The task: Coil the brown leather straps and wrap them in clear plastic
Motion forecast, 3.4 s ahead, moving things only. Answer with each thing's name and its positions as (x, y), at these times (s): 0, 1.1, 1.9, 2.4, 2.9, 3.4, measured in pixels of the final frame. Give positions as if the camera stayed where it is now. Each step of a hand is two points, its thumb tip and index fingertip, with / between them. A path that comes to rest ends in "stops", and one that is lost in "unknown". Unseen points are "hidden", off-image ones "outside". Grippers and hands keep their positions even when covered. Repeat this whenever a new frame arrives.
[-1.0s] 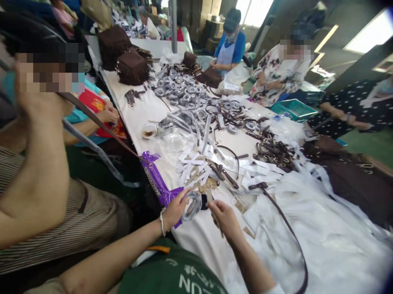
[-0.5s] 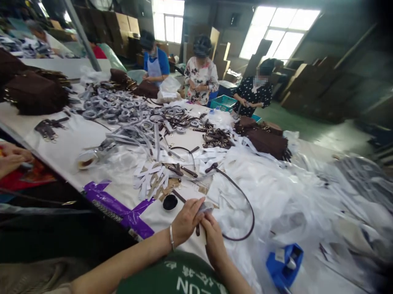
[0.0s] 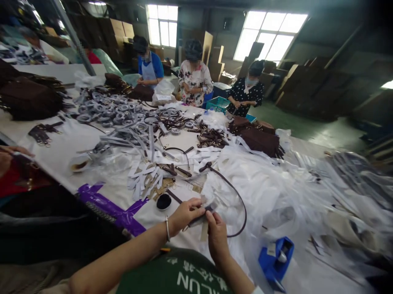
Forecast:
coiled brown strap in clear plastic: (203, 213) (202, 229) (208, 226) (217, 230) (222, 238) (225, 237)
left hand: (206, 211)/(209, 206) (207, 231)/(208, 229) (206, 227)/(210, 224) (216, 230)/(216, 229) (228, 239)/(219, 242) (231, 237)/(223, 240)
right hand: (208, 212)/(204, 216) (211, 224)/(209, 232) (211, 222)/(209, 230) (224, 229)/(218, 236) (288, 272)/(283, 271) (288, 288)/(281, 291)

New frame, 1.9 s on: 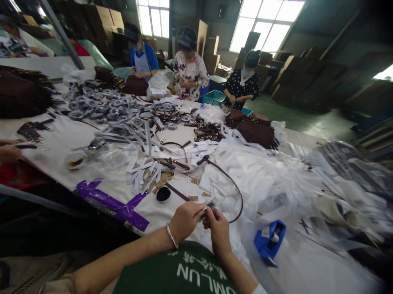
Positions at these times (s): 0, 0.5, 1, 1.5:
coiled brown strap in clear plastic: (206, 212) (214, 215) (219, 222) (222, 221)
left hand: (203, 212)/(208, 210) (214, 214)/(213, 214) (224, 223)/(217, 226) (227, 221)/(220, 223)
right hand: (208, 208)/(206, 216) (220, 213)/(215, 220) (279, 249)/(275, 248) (279, 263)/(273, 266)

